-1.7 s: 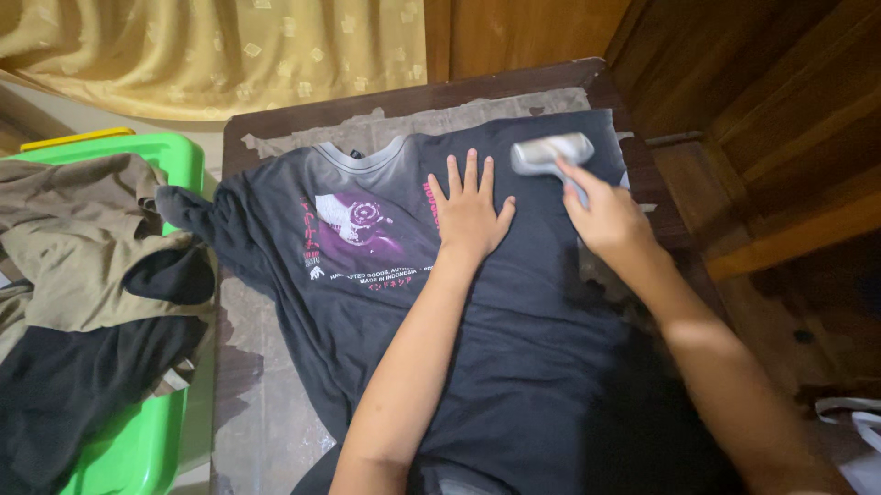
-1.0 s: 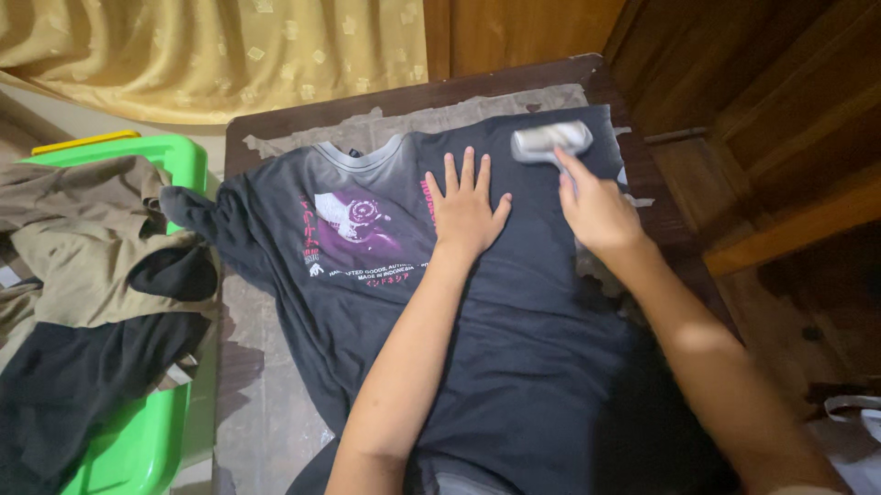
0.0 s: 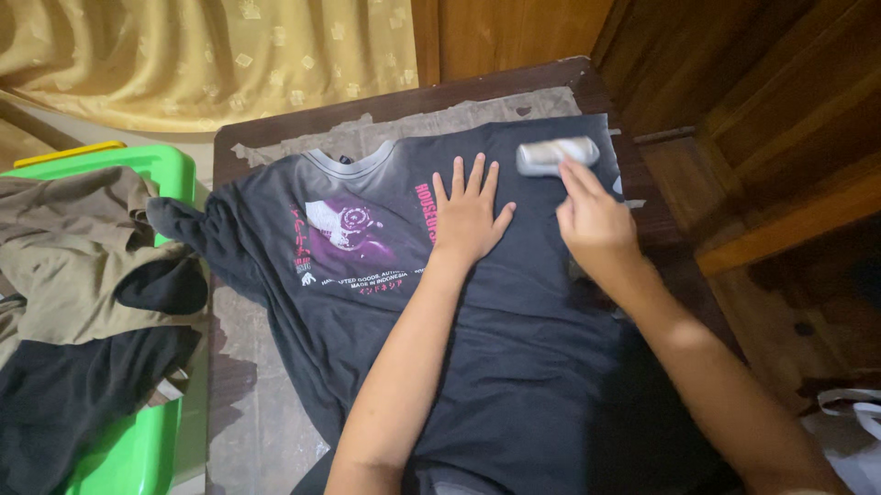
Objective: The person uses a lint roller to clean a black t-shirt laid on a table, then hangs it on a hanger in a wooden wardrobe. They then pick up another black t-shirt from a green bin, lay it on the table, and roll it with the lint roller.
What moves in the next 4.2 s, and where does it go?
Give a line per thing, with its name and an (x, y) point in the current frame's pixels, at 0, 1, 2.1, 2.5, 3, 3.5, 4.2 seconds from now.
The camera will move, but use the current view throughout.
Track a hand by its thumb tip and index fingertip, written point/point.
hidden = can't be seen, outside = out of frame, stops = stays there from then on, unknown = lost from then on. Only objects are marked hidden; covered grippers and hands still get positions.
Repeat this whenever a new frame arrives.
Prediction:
grey lint roller: (557, 158) (566, 128) (584, 150) (578, 140) (583, 134) (585, 149) (590, 163)
left hand: (512, 207)/(493, 163) (526, 245)/(491, 161) (526, 201)/(494, 158) (527, 206)/(489, 155) (527, 211)/(494, 159) (527, 209)/(492, 156) (524, 200)/(486, 155)
right hand: (568, 201)/(562, 166) (580, 170)/(571, 136) (607, 185)/(592, 150) (605, 173)/(591, 149) (603, 153)/(591, 138) (599, 179)/(592, 149) (616, 186)/(619, 135)

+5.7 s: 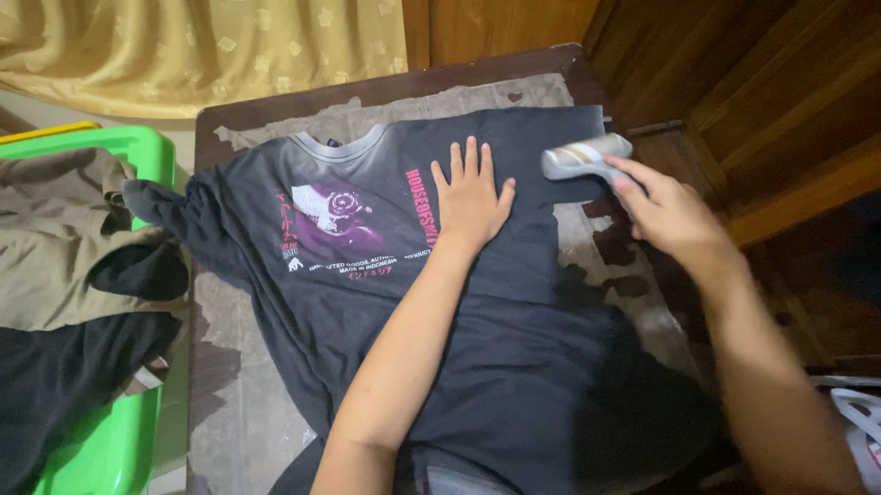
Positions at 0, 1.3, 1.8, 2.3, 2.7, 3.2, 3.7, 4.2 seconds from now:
grey lint roller: (586, 159) (552, 149) (567, 166) (586, 186) (581, 183) (589, 190) (570, 163) (568, 167)
left hand: (510, 184)/(483, 144) (499, 183)/(485, 141) (512, 191)/(514, 146) (512, 184)/(512, 153) (560, 141)/(575, 119) (551, 125)/(545, 91) (521, 187)/(498, 141) (527, 203)/(484, 148)
right hand: (612, 183)/(606, 163) (575, 179)/(570, 155) (592, 195)/(586, 172) (619, 213)/(610, 188) (613, 211)/(606, 187) (619, 216)/(609, 195) (598, 190)/(590, 166) (597, 197)/(589, 171)

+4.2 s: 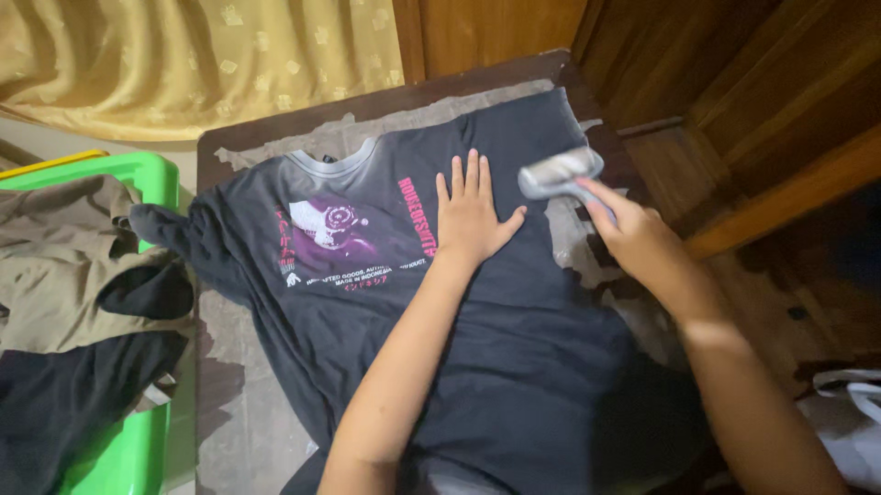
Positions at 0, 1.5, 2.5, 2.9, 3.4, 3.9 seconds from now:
grey lint roller: (562, 176) (548, 139) (542, 137) (552, 153) (547, 144) (536, 133)
left hand: (523, 212)/(479, 158) (527, 218)/(483, 163) (516, 204)/(476, 163) (510, 204)/(472, 164) stops
right hand: (591, 205)/(583, 179) (569, 166)/(566, 145) (565, 164)/(560, 142) (579, 178)/(571, 157) (575, 157)/(560, 144) (560, 155)/(553, 133)

